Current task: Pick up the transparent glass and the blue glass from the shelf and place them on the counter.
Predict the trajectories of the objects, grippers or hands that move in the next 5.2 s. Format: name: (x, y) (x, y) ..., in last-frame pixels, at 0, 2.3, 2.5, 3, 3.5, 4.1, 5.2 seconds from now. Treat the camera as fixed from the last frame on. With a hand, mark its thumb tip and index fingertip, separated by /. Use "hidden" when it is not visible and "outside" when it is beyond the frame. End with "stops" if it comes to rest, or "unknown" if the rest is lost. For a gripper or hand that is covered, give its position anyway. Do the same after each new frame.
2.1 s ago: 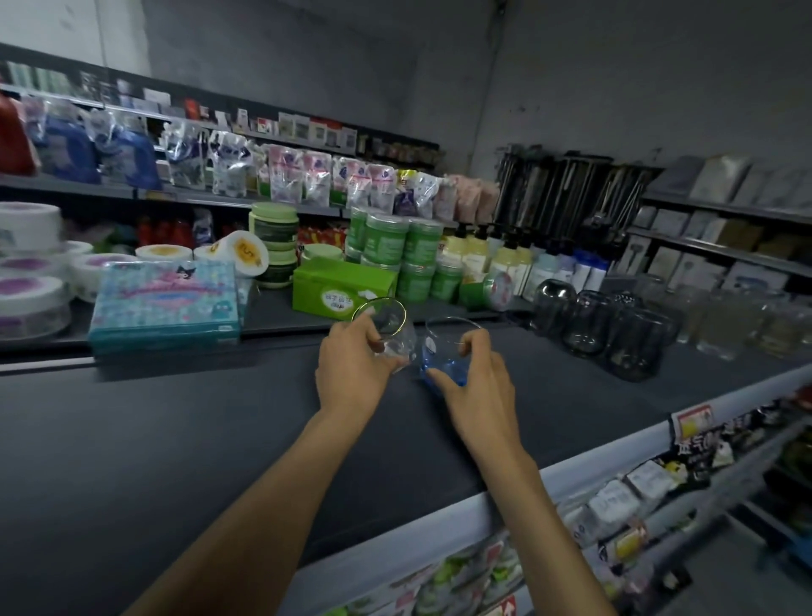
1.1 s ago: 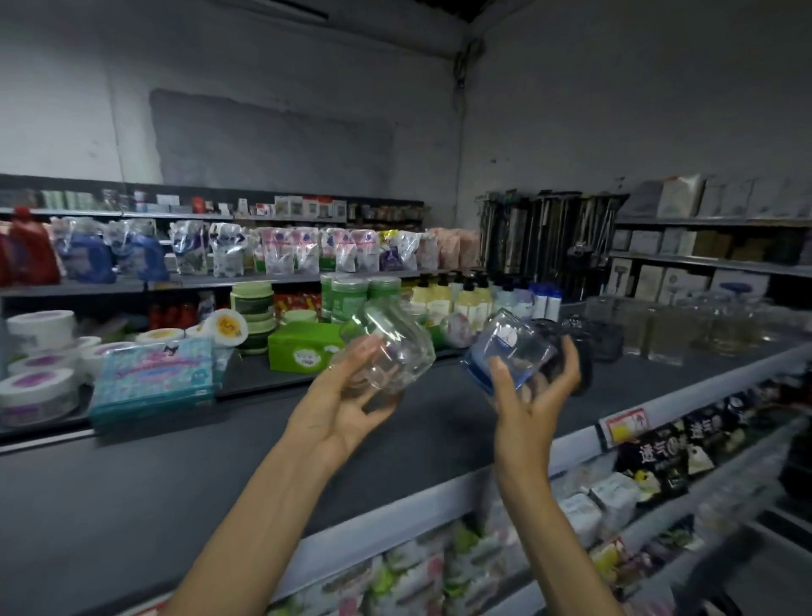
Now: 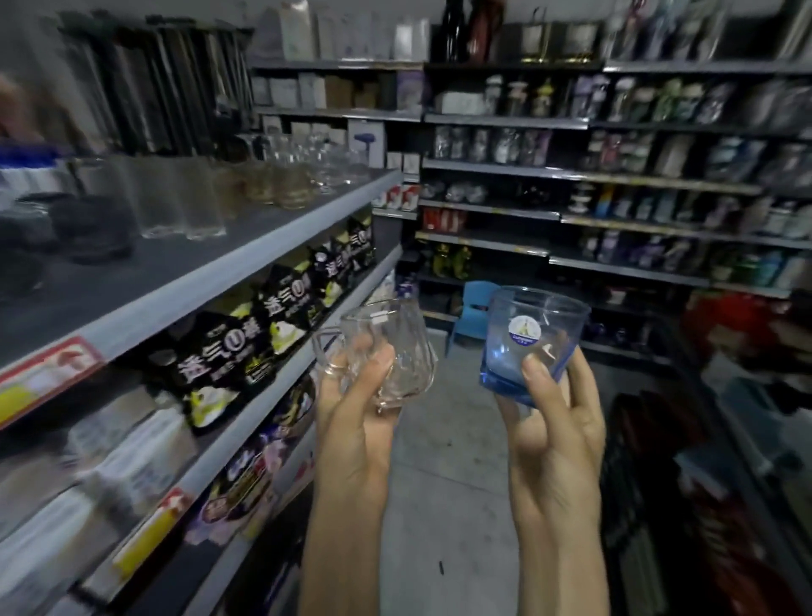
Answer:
clear glass mug with gold rim: (384, 352) (368, 155) (363, 158) (351, 159) (359, 156) stops
blue glass tumbler: (532, 344) (406, 138) (404, 136) (395, 136) (393, 139) (393, 137) (352, 151)
left hand: (395, 358)/(380, 333) (388, 152)/(370, 142) (381, 153)/(366, 144) (369, 153)/(351, 146) (372, 149)/(359, 135) (402, 142)/(379, 129) (359, 149)/(346, 146)
right hand: (519, 363)/(553, 334) (413, 139)/(405, 136) (404, 140)/(401, 135) (396, 139)/(389, 135) (395, 144)/(385, 139) (398, 146)/(379, 142) (351, 167)/(339, 152)

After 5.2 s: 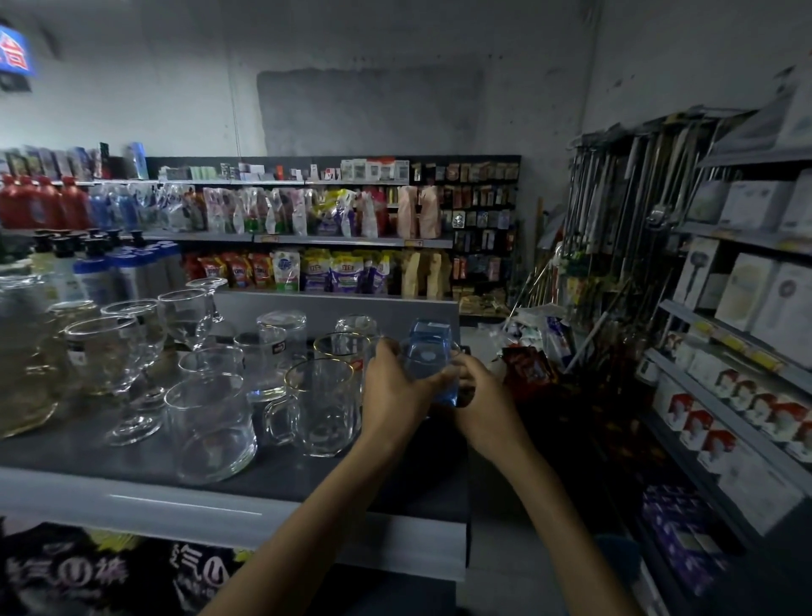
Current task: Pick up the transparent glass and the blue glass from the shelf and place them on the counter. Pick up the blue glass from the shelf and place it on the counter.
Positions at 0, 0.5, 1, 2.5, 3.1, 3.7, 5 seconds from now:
left hand: (454, 376)/(415, 354) (465, 384)/(401, 351) (398, 539)/(385, 491) unknown
right hand: (433, 404)/(445, 357) (437, 421)/(455, 366) (451, 536)/(462, 451) outside outside outside outside

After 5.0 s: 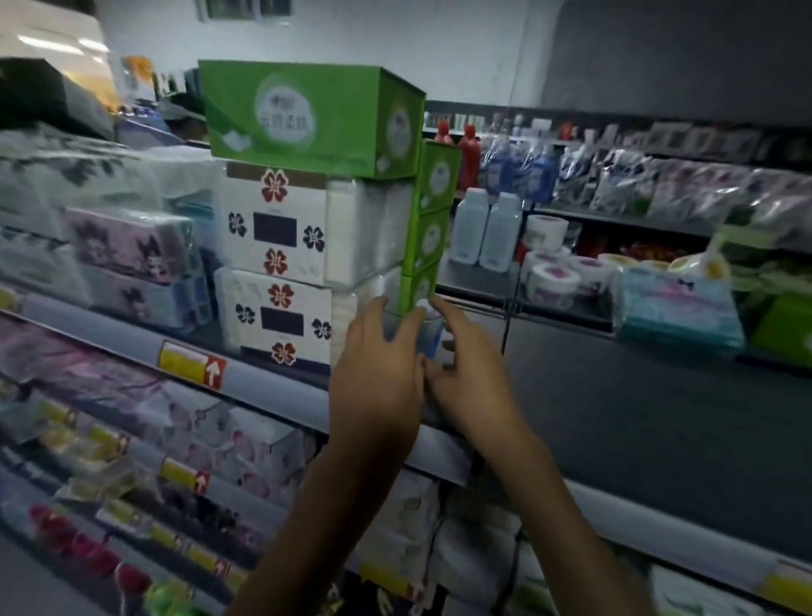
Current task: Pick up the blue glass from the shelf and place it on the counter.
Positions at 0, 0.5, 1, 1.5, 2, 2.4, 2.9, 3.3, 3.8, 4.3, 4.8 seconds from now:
blue glass tumbler: (428, 331) (434, 344) (647, 407) hidden hidden hidden hidden hidden hidden hidden hidden
left hand: (416, 352)/(418, 297) (435, 365)/(436, 349) (638, 439)/(585, 350) unknown
right hand: (421, 359)/(424, 295) (442, 373)/(450, 310) (622, 462)/(717, 393) unknown

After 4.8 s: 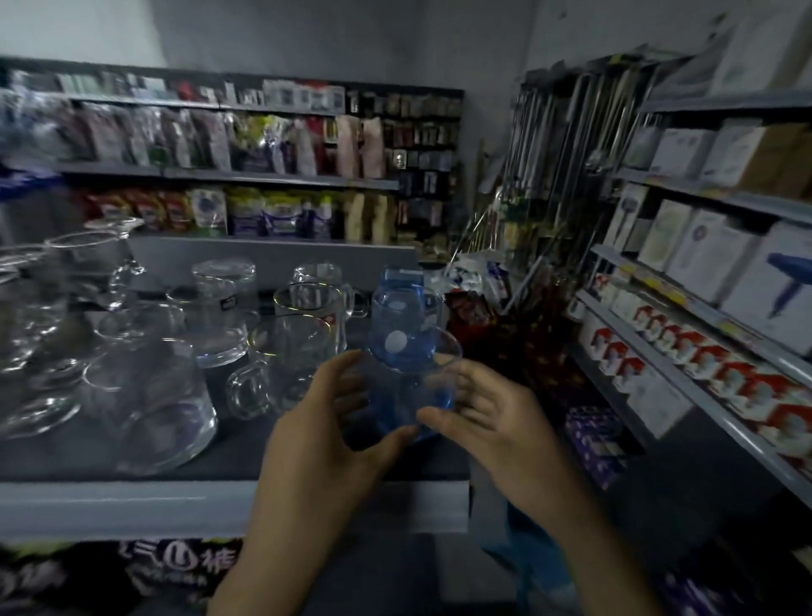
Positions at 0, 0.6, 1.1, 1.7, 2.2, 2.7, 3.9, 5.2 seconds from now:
blue glass tumbler: (405, 318) (405, 318) (405, 318) (404, 316) (433, 245) (452, 228) (435, 308) (403, 321)
left hand: (418, 442)/(370, 360) (425, 436)/(377, 354) (385, 312)/(401, 267) (391, 323)/(410, 301) (413, 239)/(417, 236) (409, 216)/(412, 237) (383, 286)/(393, 254) (389, 284)/(398, 264)
right hand: (424, 417)/(427, 371) (427, 416)/(434, 357) (443, 325)/(438, 280) (414, 338)/(418, 316) (444, 256)/(449, 196) (445, 277)/(473, 187) (437, 327)/(446, 269) (408, 337)/(415, 291)

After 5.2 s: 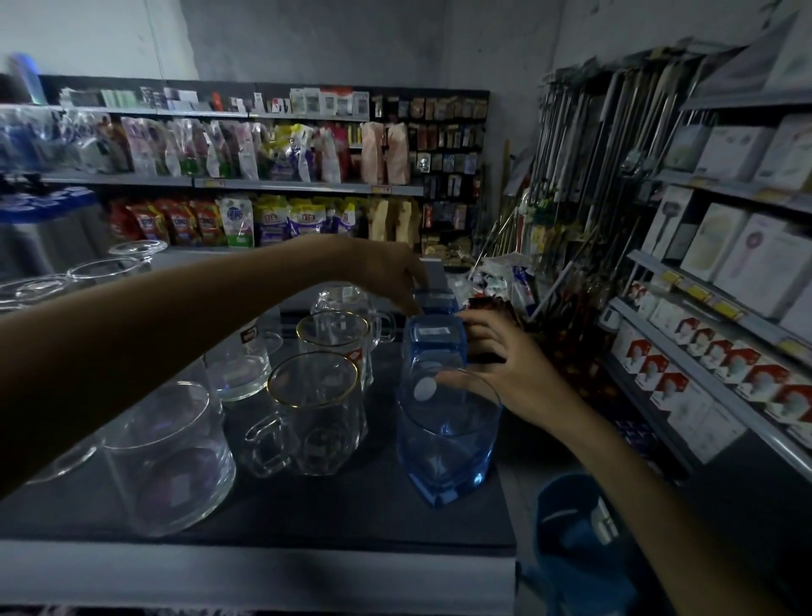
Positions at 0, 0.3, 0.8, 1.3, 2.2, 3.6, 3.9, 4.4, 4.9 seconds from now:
left hand: (418, 311)/(427, 287) (407, 297)/(420, 279) (423, 352)/(415, 324) (418, 356)/(419, 323) (412, 353)/(418, 328) (411, 309)/(407, 304) (408, 312)/(417, 286) (415, 347)/(419, 313) (414, 342)/(418, 313)
right hand: (441, 376)/(447, 321) (484, 315)/(478, 287) (452, 314)/(443, 284) (444, 320)/(444, 286) (455, 373)/(458, 324) (456, 319)/(452, 289) (476, 323)/(474, 294) (454, 366)/(452, 321) (455, 366)/(457, 324)

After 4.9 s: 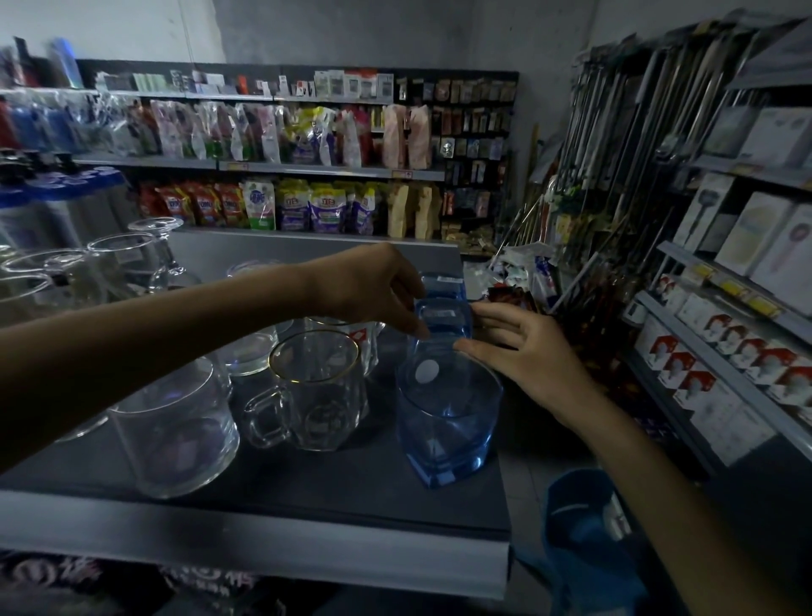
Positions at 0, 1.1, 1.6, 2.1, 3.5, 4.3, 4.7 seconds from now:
blue glass tumbler: (448, 418) (448, 418) (454, 424) (484, 433) (443, 412) stops
left hand: (420, 325)/(426, 296) (432, 446)/(439, 386) (464, 450)/(438, 431) (418, 461)/(434, 481) (478, 466)/(414, 399) (462, 459)/(402, 375) (461, 446)/(406, 374)
right hand: (460, 349)/(464, 307) (496, 462)/(501, 388) (452, 497)/(474, 412) (474, 543)/(552, 422) (460, 371)/(464, 324) (498, 385)/(502, 346) (473, 429)/(484, 376)

